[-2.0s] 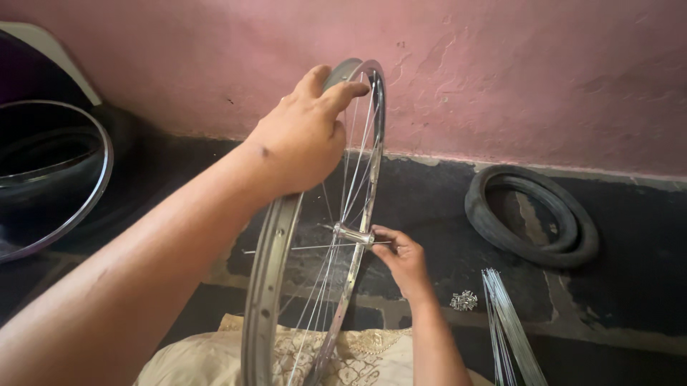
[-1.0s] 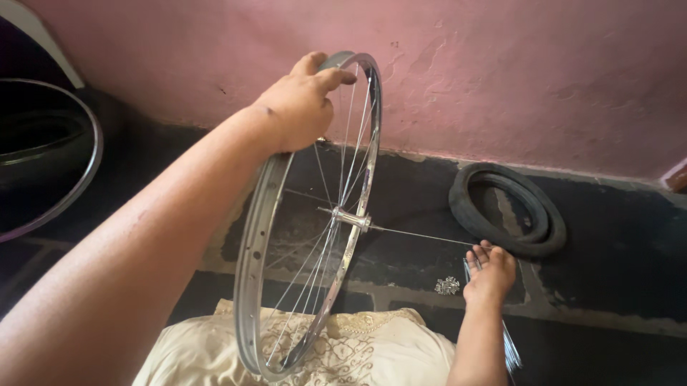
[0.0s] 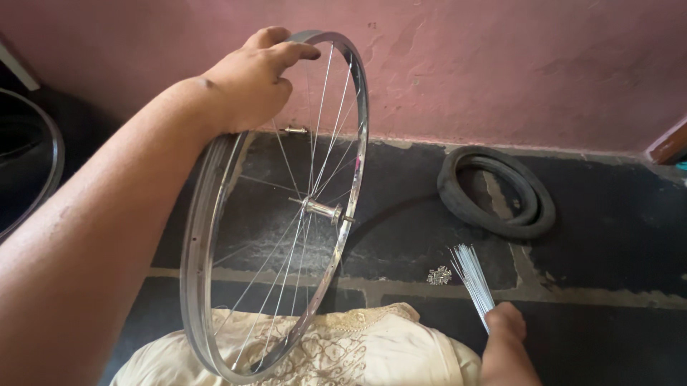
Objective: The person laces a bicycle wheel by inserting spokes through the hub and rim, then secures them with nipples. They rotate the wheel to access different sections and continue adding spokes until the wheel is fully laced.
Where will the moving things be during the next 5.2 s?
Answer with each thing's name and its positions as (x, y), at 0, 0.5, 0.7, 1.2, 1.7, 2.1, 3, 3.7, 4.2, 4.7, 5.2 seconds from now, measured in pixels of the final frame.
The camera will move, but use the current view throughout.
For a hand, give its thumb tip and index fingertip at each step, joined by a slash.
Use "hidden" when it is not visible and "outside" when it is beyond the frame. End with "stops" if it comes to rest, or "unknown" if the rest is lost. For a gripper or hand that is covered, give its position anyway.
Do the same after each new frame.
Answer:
partly laced silver bicycle wheel: (284, 206) (290, 209) (293, 209) (285, 208) (272, 205) (269, 196) (272, 191) stops
thin steel spoke: hidden hidden hidden hidden (488, 195) (425, 225) (389, 229) stops
left hand: (276, 86)/(314, 51) (289, 96)/(327, 57) (292, 104)/(334, 61) (273, 112)/(295, 35) (228, 115)/(272, 44) (278, 93)/(263, 34) (267, 95)/(271, 28) (267, 93)/(272, 26) (262, 95)/(266, 29) stops
right hand: (488, 308)/(493, 307) (499, 308)/(500, 310) (503, 306)/(503, 308) (508, 283)/(511, 287) (482, 228)/(490, 217) (424, 235)/(420, 223) (434, 228)/(405, 233) (412, 230)/(401, 224) (421, 232)/(410, 227) (418, 233)/(407, 227) (403, 231)/(396, 227)

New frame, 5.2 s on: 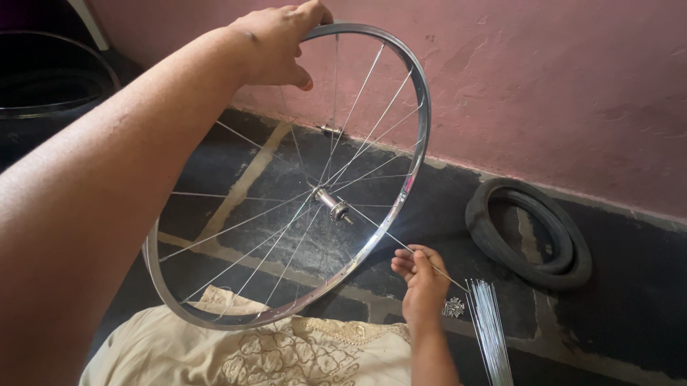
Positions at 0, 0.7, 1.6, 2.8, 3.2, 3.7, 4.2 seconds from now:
partly laced silver bicycle wheel: (297, 182) (297, 188) (328, 210) (268, 212) (265, 210) (301, 217) (295, 216)
thin steel spoke: (405, 246) (375, 240) (367, 226) (248, 201) (256, 184) (293, 185) (298, 178)
left hand: (306, 87)/(324, 22) (316, 85)/outside (287, 226)/(273, 134) (212, 186)/(216, 180) (217, 155)/(214, 149) (316, 162)/(253, 152) (294, 144)/(308, 137)
right hand: (420, 253)/(413, 247) (389, 252)/(388, 249) (349, 236)/(367, 217) (330, 250)/(344, 225) (324, 253)/(334, 228) (331, 252)/(347, 224) (331, 252)/(347, 223)

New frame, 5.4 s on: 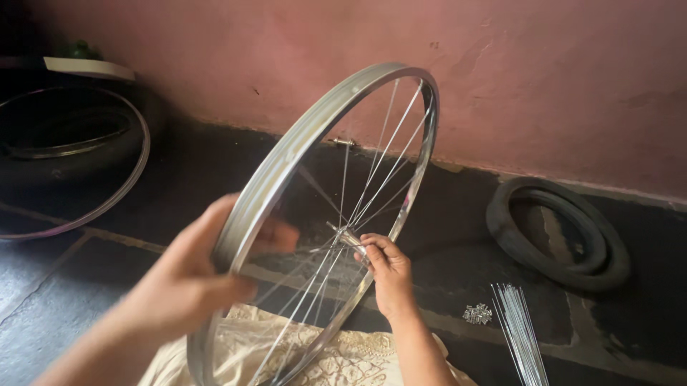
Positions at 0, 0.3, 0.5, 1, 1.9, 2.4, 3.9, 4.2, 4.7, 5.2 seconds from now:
partly laced silver bicycle wheel: (320, 228) (321, 218) (339, 209) (395, 203) (395, 201) (385, 202) (375, 197) (345, 200) (336, 210) (333, 207)
thin steel spoke: hidden hidden hidden hidden hidden (445, 201) (439, 192) (384, 188) (341, 187) (362, 190)
left hand: (245, 296)/(274, 208) (286, 150)/(320, 101) (310, 133)/(351, 97) (382, 144)/(432, 104) (387, 135)/(432, 94) (391, 121)/(432, 82) (429, 92)/(415, 78) (335, 99)/(328, 74) (309, 122)/(306, 96) (301, 118)/(300, 91)
right hand: (369, 246)/(364, 244) (367, 257)/(366, 250) (375, 275)/(369, 262) (383, 280)/(376, 268) (393, 277)/(387, 275) (425, 250)/(408, 239) (414, 248)/(400, 226) (374, 249)/(368, 243) (354, 240)/(351, 235) (362, 240)/(361, 235)

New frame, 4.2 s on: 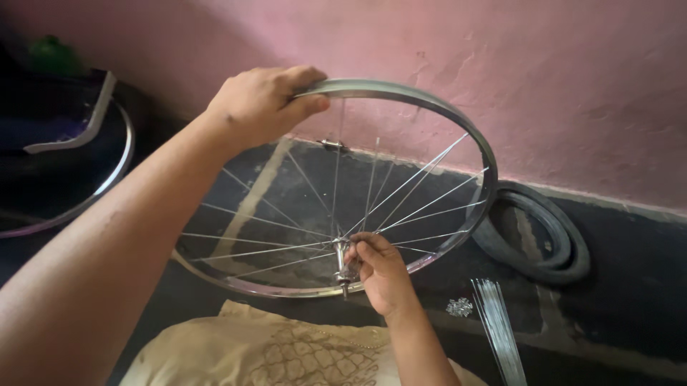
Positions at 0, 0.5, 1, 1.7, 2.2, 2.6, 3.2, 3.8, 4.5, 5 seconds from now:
partly laced silver bicycle wheel: (337, 198) (328, 208) (325, 205) (328, 207) (327, 207) (327, 211) (326, 209) (325, 209) (314, 212) (323, 213)
thin steel spoke: (371, 188) (330, 186) (350, 190) (356, 187) (357, 184) (357, 180) (356, 186) (351, 181) (316, 182) (308, 188)
left hand: (329, 102)/(322, 79) (304, 123)/(300, 99) (296, 119)/(295, 93) (297, 126)/(294, 101) (299, 129)/(298, 101) (299, 133)/(297, 105) (295, 132)/(295, 102) (284, 130)/(282, 104) (232, 168)/(225, 137) (234, 198)/(221, 167)
right hand: (361, 247)/(356, 240) (342, 238)/(339, 233) (350, 238)/(349, 233) (351, 225)/(354, 220) (352, 226)/(354, 221) (352, 226)/(354, 223) (350, 228)/(352, 225) (348, 223)/(349, 220) (332, 221)/(333, 218) (340, 224)/(340, 219)

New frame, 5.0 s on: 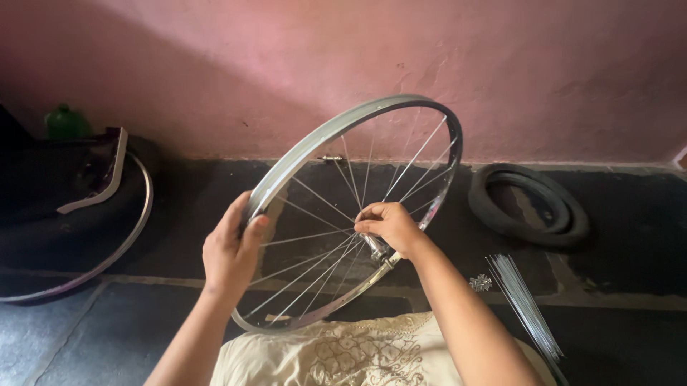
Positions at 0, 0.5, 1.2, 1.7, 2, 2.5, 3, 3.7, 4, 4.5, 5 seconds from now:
partly laced silver bicycle wheel: (346, 217) (348, 224) (340, 220) (346, 223) (341, 222) (345, 223) (345, 223) (339, 221) (325, 217) (333, 219) (339, 210)
thin steel spoke: (322, 199) (330, 213) (325, 211) (321, 229) (319, 228) (319, 230) (317, 231) (317, 230) (320, 197) (332, 205) (342, 199)
left hand: (267, 217)/(250, 192) (307, 189)/(306, 144) (316, 161)/(313, 161) (331, 164)/(328, 162) (331, 160)/(330, 157) (331, 167)/(330, 164) (329, 167)/(329, 164) (326, 162)/(323, 178) (302, 152)/(297, 175) (305, 191)/(304, 181) (307, 194)/(314, 186)
right hand: (357, 227)/(356, 223) (358, 237)/(358, 233) (360, 237)/(357, 231) (370, 244)/(363, 239) (382, 250)/(372, 244) (390, 239)/(384, 230) (376, 257)/(368, 250) (383, 246)/(391, 225) (476, 255)/(481, 242) (464, 294)/(464, 286) (472, 283)/(470, 283)

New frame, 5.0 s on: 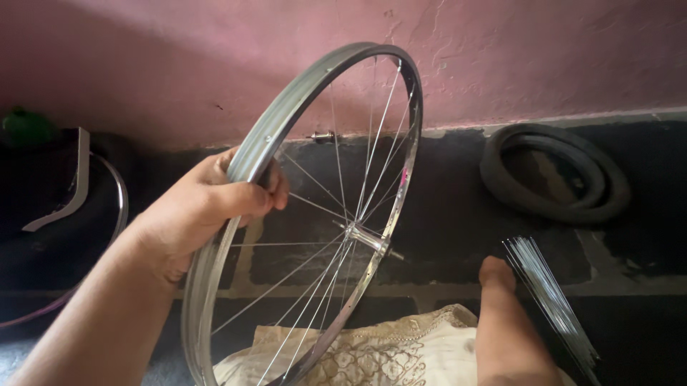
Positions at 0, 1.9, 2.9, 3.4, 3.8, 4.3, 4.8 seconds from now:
partly laced silver bicycle wheel: (311, 220) (390, 232) (378, 249) stops
left hand: (265, 206)/(277, 191) (436, 327)/(440, 325) (429, 324)/(438, 316) (432, 327)/(442, 317) (436, 327)/(446, 321) (422, 330)/(437, 317) (422, 332)/(438, 321)
right hand: (489, 263)/(487, 262) outside/(401, 381) (456, 356)/(457, 344) (444, 347)/(446, 339) (443, 346)/(446, 339) (444, 354)/(434, 339) (448, 351)/(436, 335)

